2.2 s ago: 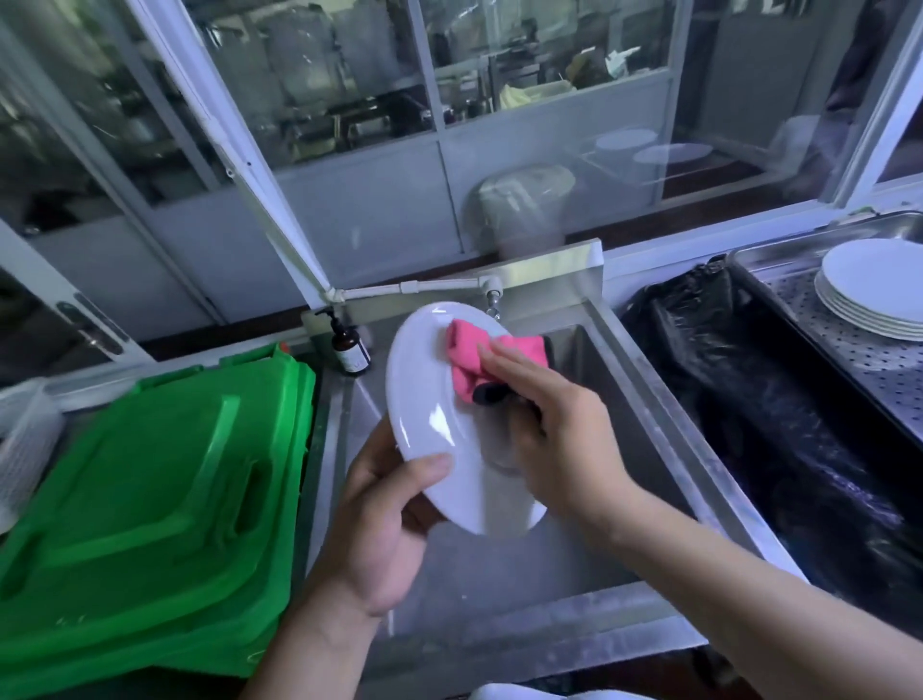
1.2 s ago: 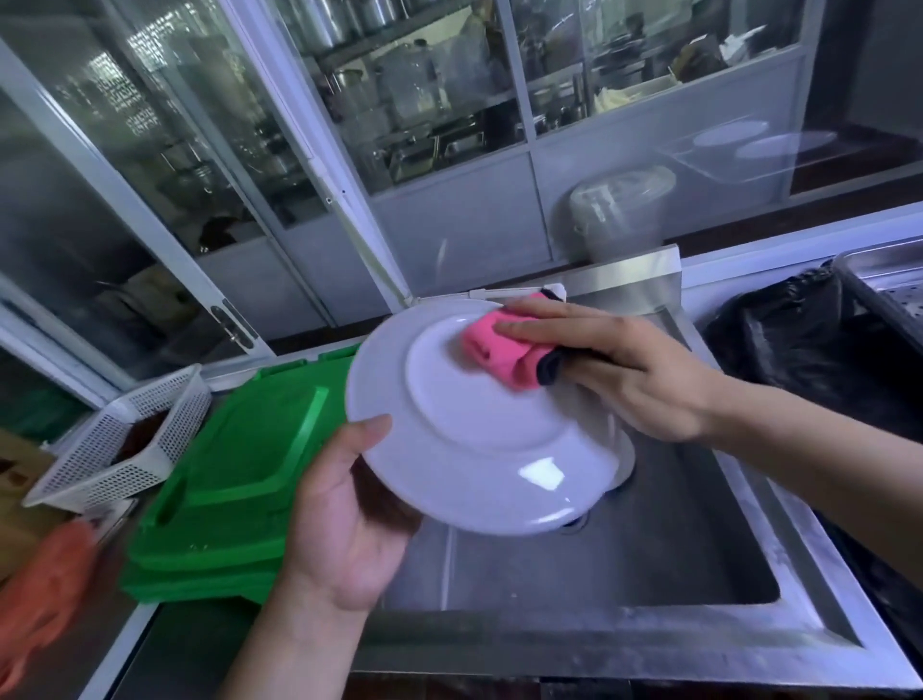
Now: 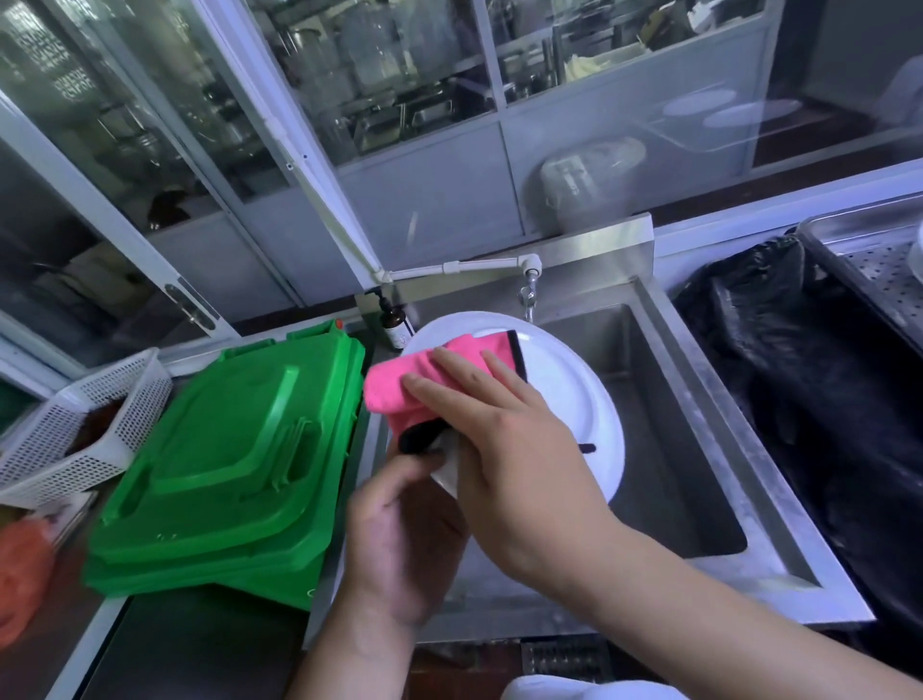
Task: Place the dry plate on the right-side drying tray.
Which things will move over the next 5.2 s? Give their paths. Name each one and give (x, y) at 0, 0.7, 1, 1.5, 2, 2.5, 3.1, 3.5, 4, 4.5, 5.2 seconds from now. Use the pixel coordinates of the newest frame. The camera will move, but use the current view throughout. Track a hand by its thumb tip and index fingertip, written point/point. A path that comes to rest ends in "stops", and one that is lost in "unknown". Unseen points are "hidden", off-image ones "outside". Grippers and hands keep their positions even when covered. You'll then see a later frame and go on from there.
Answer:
white round plate: (516, 411) (497, 435) (515, 467) (548, 477) (448, 434) (419, 406) (409, 398) (398, 431) (355, 437) (337, 414) (401, 483)
pink cloth with black trim: (437, 382) (537, 462) (541, 460) (649, 480) (603, 417) (496, 374) (443, 500) (517, 446) (446, 392) (440, 513) (635, 593)
left hand: (447, 448)/(461, 392) (424, 438)/(468, 424) (483, 444)/(506, 456) (477, 492)/(460, 437) (420, 500)/(424, 423) (430, 482)/(430, 390) (409, 459)/(413, 403) (390, 472)/(419, 432) (347, 472)/(378, 419) (343, 464)/(365, 402) (392, 520)/(409, 470)
right hand: (471, 438)/(406, 379) (565, 505)/(513, 461) (591, 483)/(540, 449) (614, 487)/(600, 457) (597, 427)/(572, 406) (485, 378)/(467, 364) (452, 504)/(416, 487) (533, 429)/(465, 426) (447, 395)/(423, 382) (447, 517)/(409, 495) (625, 641)/(605, 602)

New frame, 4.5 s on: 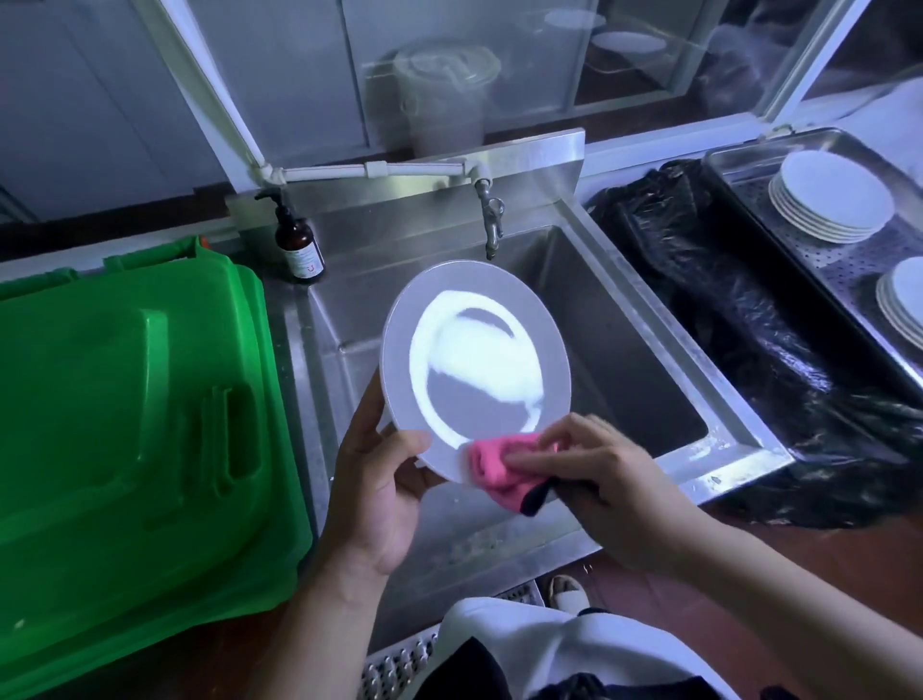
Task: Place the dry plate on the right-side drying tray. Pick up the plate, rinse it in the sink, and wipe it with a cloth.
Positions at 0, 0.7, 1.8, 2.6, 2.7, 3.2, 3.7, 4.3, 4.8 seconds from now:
white round plate: (476, 372) (492, 451) (878, 469) outside outside (914, 330) outside outside outside
pink cloth with black trim: (511, 471) (644, 491) hidden hidden hidden (648, 489) stops
left hand: (439, 442)/(423, 351) (458, 494)/(459, 429) outside/(908, 427) outside outside outside outside outside (885, 550)/(814, 503)
right hand: (560, 474)/(509, 460) (672, 534)/(636, 507) outside outside outside outside outside outside outside/(889, 434)

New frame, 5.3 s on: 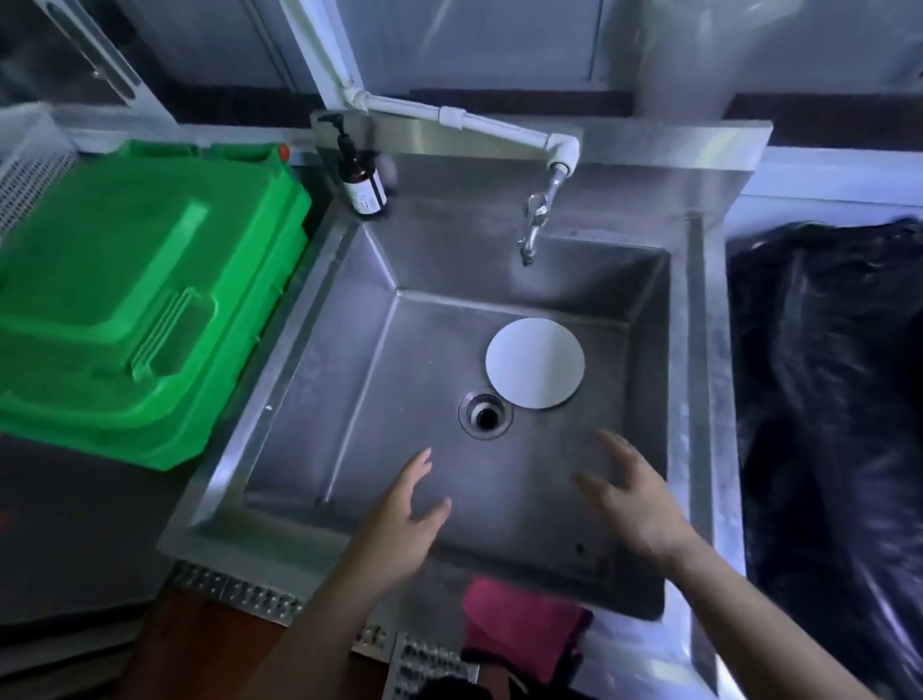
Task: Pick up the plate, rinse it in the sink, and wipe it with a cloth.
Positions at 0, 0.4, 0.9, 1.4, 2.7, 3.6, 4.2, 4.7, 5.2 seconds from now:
white round plate: (535, 362) (535, 362) (532, 360) (502, 358) (380, 508) (350, 540) (423, 510) (482, 525) (465, 528)
pink cloth with black trim: (522, 629) (522, 629) (522, 629) (522, 629) (522, 629) (520, 618) (599, 588) outside (702, 685)
left hand: (440, 494)/(428, 445) (486, 380)/(469, 363) (509, 351)/(505, 352) (445, 370)/(458, 336) (332, 574)/(341, 546) (306, 601)/(307, 561) (372, 564)/(382, 523) (421, 570)/(435, 530) (409, 571)/(424, 528)
right hand: (571, 469)/(582, 424) (570, 387)/(579, 392) (563, 348)/(561, 365) (556, 367)/(540, 372) (493, 597)/(510, 542) (546, 586)/(558, 627) (618, 600)/(618, 575) outside outside/(729, 681)

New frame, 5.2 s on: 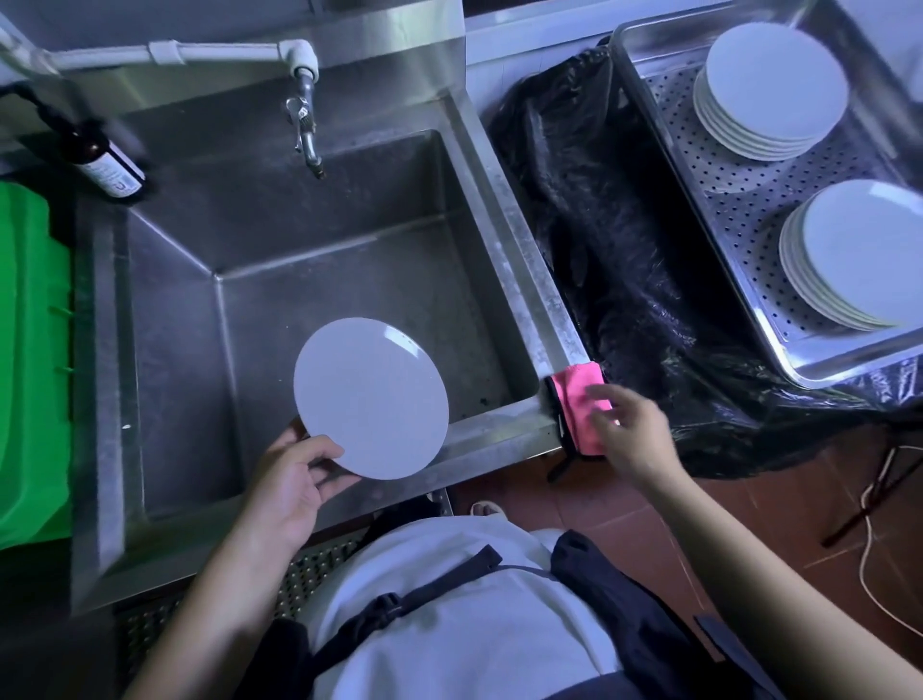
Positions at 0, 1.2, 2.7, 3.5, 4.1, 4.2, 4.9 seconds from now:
white round plate: (371, 398) (375, 362) (175, 264) (14, 339) outside outside outside
pink cloth with black trim: (580, 410) (318, 280) (36, 188) outside outside outside outside
left hand: (341, 454)/(337, 417) (353, 434)/(331, 332) (99, 378)/(90, 253) outside outside outside outside
right hand: (601, 412)/(590, 393) (332, 319)/(337, 343) (155, 240)/(85, 193) outside (38, 398)/outside (10, 412)/outside (100, 405)/(16, 331)

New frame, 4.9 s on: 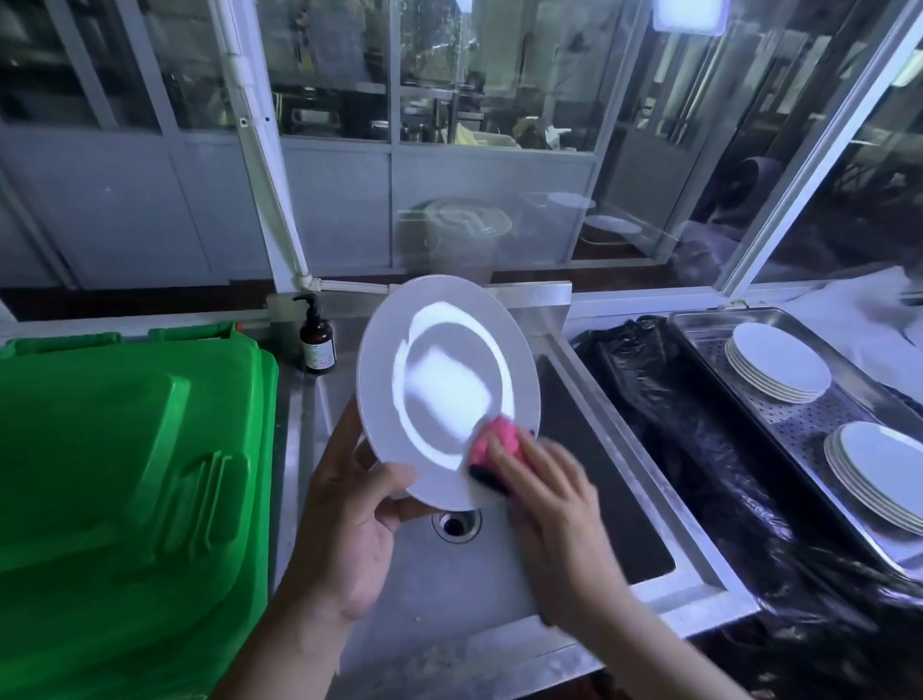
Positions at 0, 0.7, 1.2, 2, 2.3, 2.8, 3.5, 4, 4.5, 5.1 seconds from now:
white round plate: (448, 393) (508, 471) (457, 465) (490, 498) (517, 501) (571, 496) (587, 458) (615, 456) (696, 452) (710, 488)
pink cloth with black trim: (495, 452) (503, 382) (456, 514) (578, 576) (636, 573) (615, 441) (539, 490) (643, 538) (672, 401) (736, 480)
left hand: (414, 475)/(403, 381) (452, 525)/(462, 436) (423, 520)/(432, 442) (453, 465)/(418, 419) (457, 526)/(473, 464) (562, 553)/(572, 479) (580, 478)/(562, 455) (609, 477)/(565, 437) (742, 515)/(638, 444) (782, 540)/(620, 463)
right hand: (514, 495)/(488, 437) (526, 420)/(501, 384) (469, 588)/(454, 512) (543, 526)/(531, 496) (593, 521)/(573, 491) (612, 443)/(597, 409) (577, 522)/(529, 500) (667, 550)/(627, 568) (702, 442)/(682, 379) (753, 476)/(730, 451)

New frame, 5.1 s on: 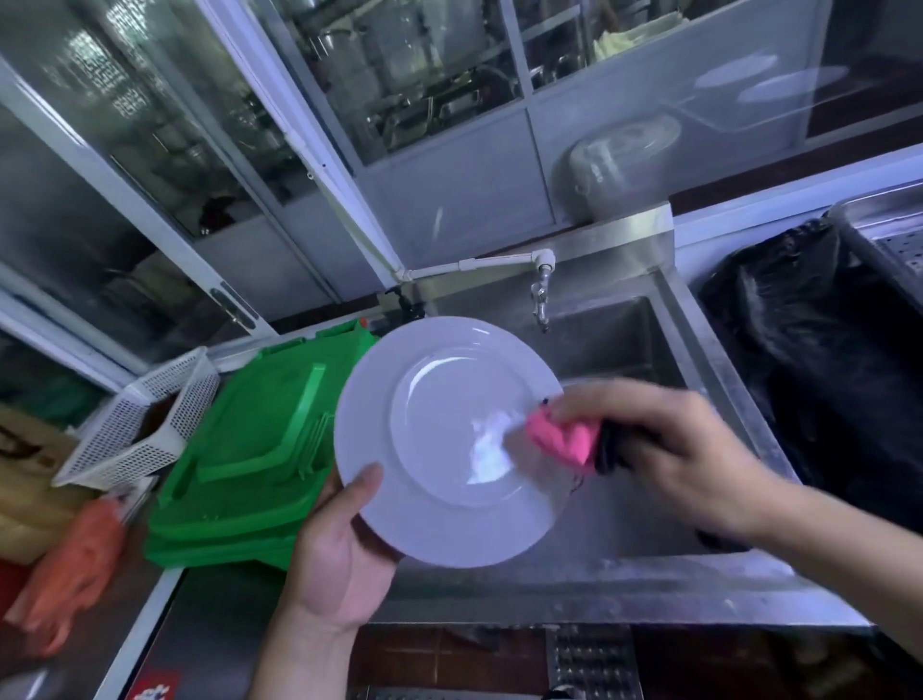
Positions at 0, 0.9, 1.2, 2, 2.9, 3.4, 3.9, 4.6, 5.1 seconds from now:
white round plate: (456, 442) (443, 380) (470, 409) (529, 465) (556, 507) (486, 471) (466, 462) (422, 444) (454, 475)
pink cloth with black trim: (574, 437) (496, 418) (577, 447) (564, 399) (690, 406) (533, 444) (541, 418) (411, 450) (520, 566)
left hand: (395, 484)/(410, 418) (446, 413)/(424, 366) (442, 422)/(433, 385) (475, 449)/(468, 431) (517, 575)/(500, 481) (449, 541)/(432, 463) (429, 520)/(427, 449) (390, 471)/(413, 434) (420, 494)/(443, 473)
right hand: (625, 433)/(552, 406) (539, 451)/(483, 395) (592, 428)/(549, 396) (586, 439)/(560, 394) (695, 415)/(668, 377) (562, 490)/(514, 466) (557, 387)/(531, 390) (412, 491)/(401, 466) (550, 596)/(505, 572)

